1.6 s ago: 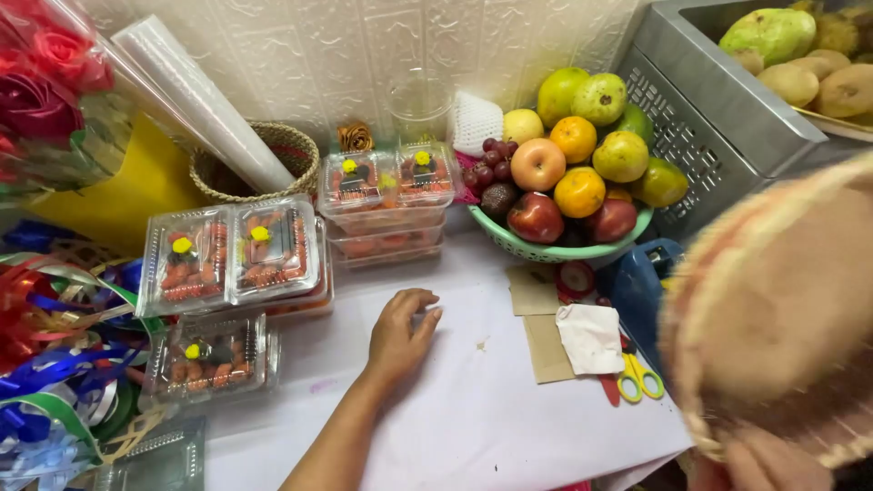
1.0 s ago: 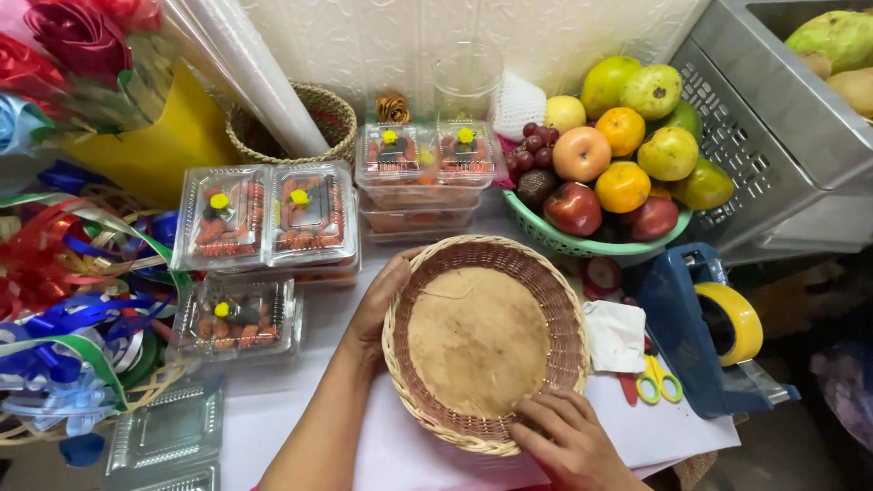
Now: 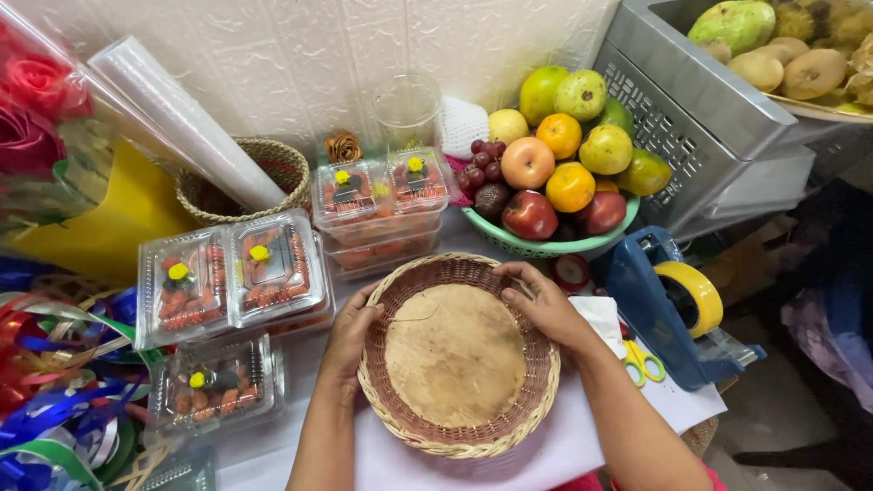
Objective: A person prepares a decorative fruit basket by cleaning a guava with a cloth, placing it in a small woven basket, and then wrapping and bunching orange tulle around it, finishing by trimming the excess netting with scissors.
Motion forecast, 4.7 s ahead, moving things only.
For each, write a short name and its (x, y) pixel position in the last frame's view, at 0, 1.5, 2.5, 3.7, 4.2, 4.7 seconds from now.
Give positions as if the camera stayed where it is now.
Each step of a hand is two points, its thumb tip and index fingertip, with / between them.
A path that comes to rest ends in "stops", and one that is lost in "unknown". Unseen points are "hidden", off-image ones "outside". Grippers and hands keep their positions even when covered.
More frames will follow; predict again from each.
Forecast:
large lumpy green guava: (733, 26) (733, 26) (733, 26) (719, 23) (740, 36) (778, 60)
left hand: (377, 308)/(383, 282) (379, 333)/(366, 295) (370, 343)/(363, 304) (369, 338)/(365, 303) (361, 334)/(359, 301) (394, 368)/(365, 326)
right hand: (502, 292)/(493, 271) (499, 287)/(491, 272) (750, 24)/outside (691, 44)/outside unknown

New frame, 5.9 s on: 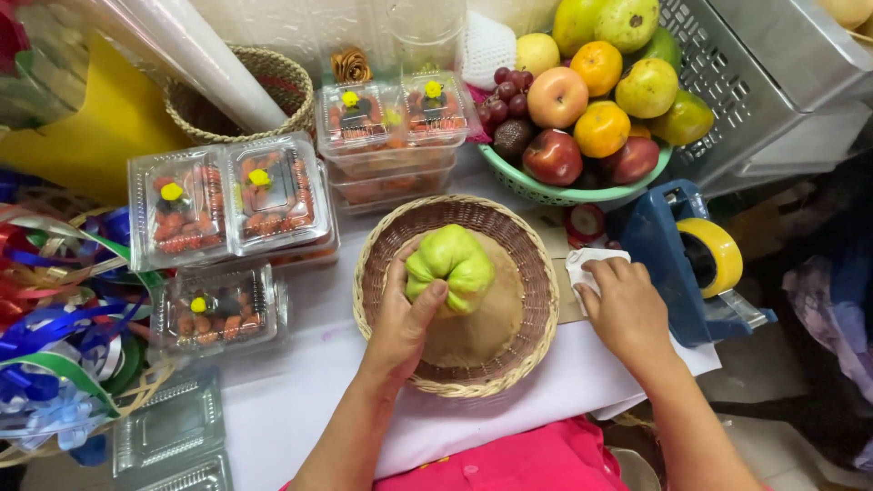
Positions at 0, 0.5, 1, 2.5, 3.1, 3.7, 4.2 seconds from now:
large lumpy green guava: (450, 269) (454, 259) (468, 256) (529, 273) (503, 269) (518, 294) (485, 284)
white wiping cloth: (591, 269) (582, 259) (487, 224) (569, 257) (608, 255) (587, 263) (592, 254)
left hand: (442, 279)/(422, 236) (450, 272)/(424, 229) (472, 264)/(444, 222) (517, 270)/(504, 235) (482, 263)/(479, 233) (493, 282)/(497, 253) (491, 277)/(466, 251)
right hand: (583, 288)/(586, 269) (594, 257)/(598, 255) (513, 245)/(483, 209) (600, 268)/(570, 252) (617, 260)/(628, 219) (611, 261)/(600, 239) (603, 274)/(608, 234)

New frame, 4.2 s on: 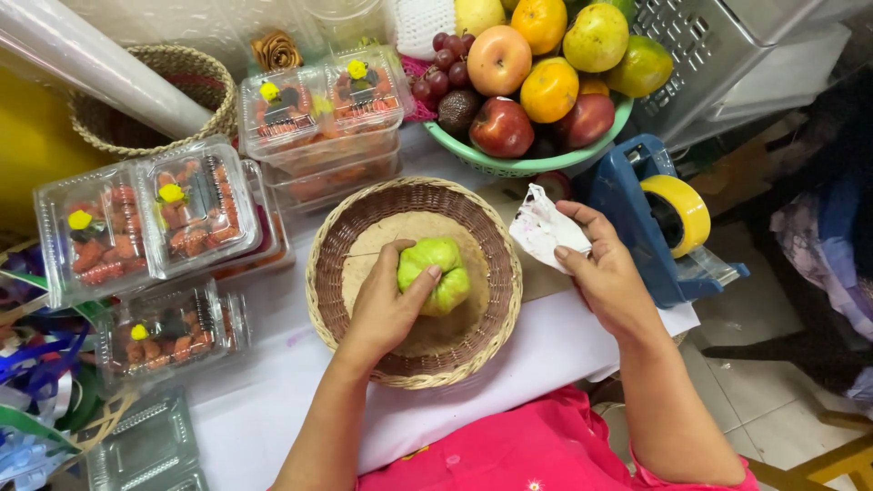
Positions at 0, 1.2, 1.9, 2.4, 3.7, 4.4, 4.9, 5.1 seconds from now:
large lumpy green guava: (434, 276) (415, 273) stops
white wiping cloth: (547, 229) (564, 294) (603, 310) (612, 293) (563, 265) (446, 256) (427, 251) (462, 206)
left hand: (438, 268)/(415, 241) (546, 284)/(527, 292) (525, 296)/(521, 292) (593, 340)/(569, 273) (542, 305)/(553, 269) (446, 306)/(370, 231) (443, 318)/(383, 224) (442, 309)/(384, 225)
right hand: (557, 250)/(561, 207) (596, 292)/(581, 274) (671, 258)/(659, 252) (666, 255)/(662, 239) (582, 268)/(583, 246) (492, 247)/(461, 233) (451, 262)/(434, 248) (483, 222)/(463, 199)

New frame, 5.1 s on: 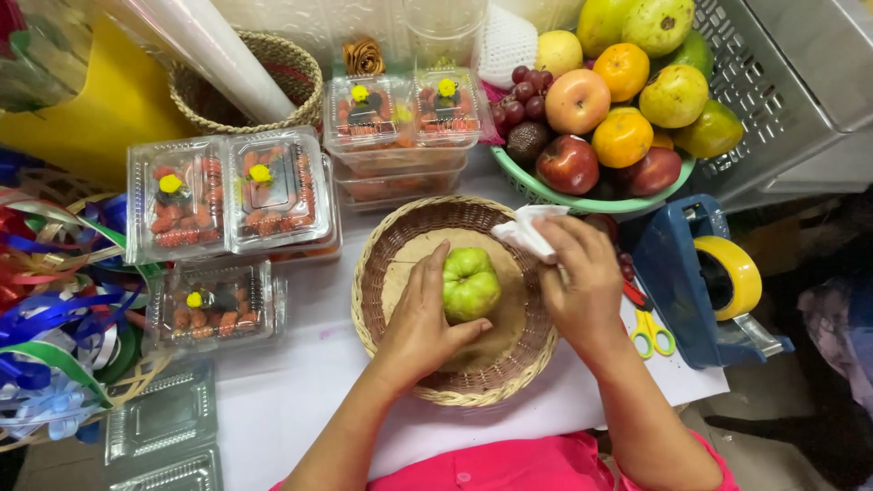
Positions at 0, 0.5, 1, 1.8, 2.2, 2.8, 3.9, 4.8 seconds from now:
large lumpy green guava: (468, 284) (463, 282) (462, 279) (454, 283) (454, 288) (453, 291) (578, 280) (537, 266)
white wiping cloth: (529, 232) (470, 265) (519, 240) (498, 250) (464, 263) (460, 267) (578, 225) (597, 209)
left hand: (488, 328)/(445, 236) (475, 321)/(448, 241) (477, 325)/(438, 239) (469, 328)/(432, 240) (470, 331)/(432, 243) (472, 330)/(435, 248) (573, 312)/(562, 260) (559, 338)/(493, 217)
right hand: (545, 250)/(534, 225) (475, 295)/(457, 276) (530, 249)/(521, 243) (511, 257)/(504, 250) (465, 290)/(458, 274) (462, 293)/(459, 280) (581, 245)/(564, 235) (627, 231)/(620, 215)

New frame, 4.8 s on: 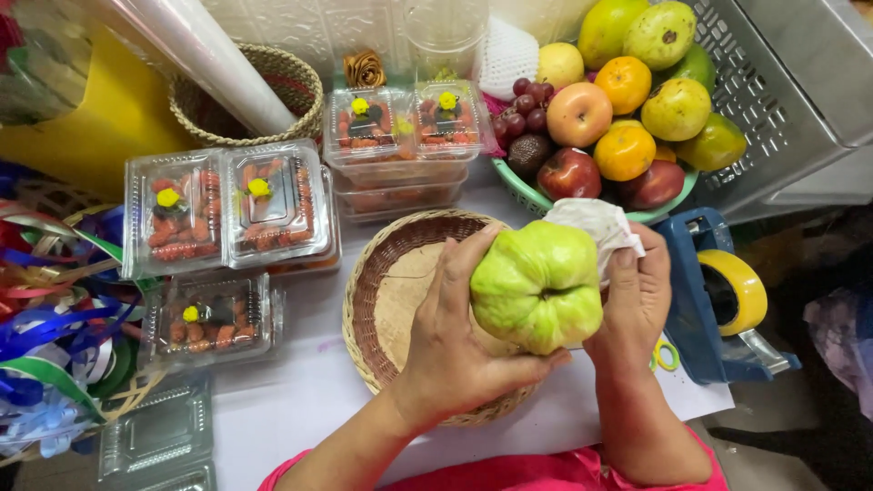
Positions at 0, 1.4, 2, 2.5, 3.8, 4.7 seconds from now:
large lumpy green guava: (537, 286) (454, 282) (434, 272) (456, 305) (450, 304) (454, 286)
white wiping cloth: (597, 226) (498, 253) (476, 253) (464, 273) (475, 270) (485, 260)
left hand: (560, 360)/(492, 237) (479, 341)/(423, 243) (454, 324)/(404, 234) (468, 357)/(440, 259) (449, 357)/(424, 247) (452, 329)/(428, 248)
right hand: (627, 249)/(620, 232) (514, 294)/(497, 261) (480, 350)/(476, 262) (508, 359)/(462, 293) (509, 311)/(473, 263) (510, 325)/(491, 256)

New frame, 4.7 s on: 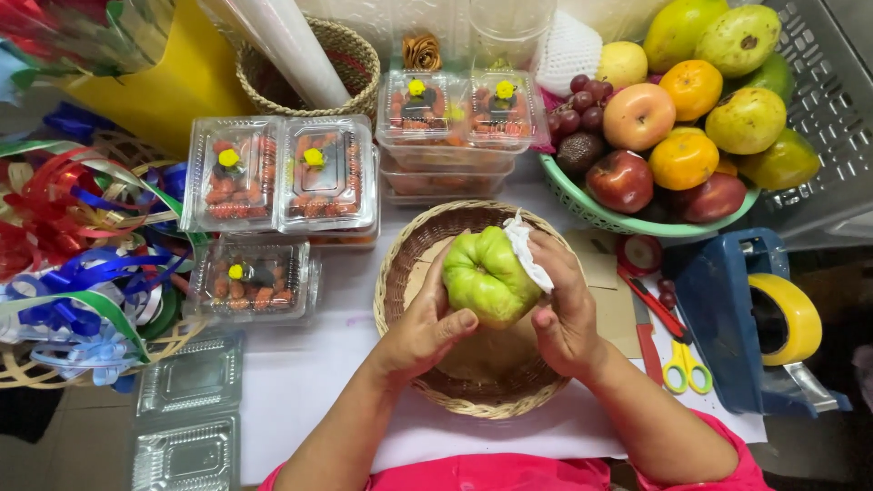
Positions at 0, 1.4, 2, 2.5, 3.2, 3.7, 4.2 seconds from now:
large lumpy green guava: (491, 276) (490, 299) (495, 301) (489, 286) (501, 324) (501, 349) (494, 296)
white wiping cloth: (527, 252) (506, 277) (507, 276) (509, 284) (521, 297) (505, 313) (518, 275)
left hand: (485, 317)/(468, 235) (488, 339)/(479, 248) (475, 331)/(480, 245) (467, 292)/(488, 260) (494, 346)/(497, 280) (488, 342)/(513, 289) (473, 292)/(492, 259)
right hand: (545, 320)/(533, 250) (533, 349)/(489, 295) (498, 356)/(496, 276) (493, 350)/(496, 290) (555, 369)/(511, 299) (528, 411)/(489, 329) (492, 346)/(508, 268)

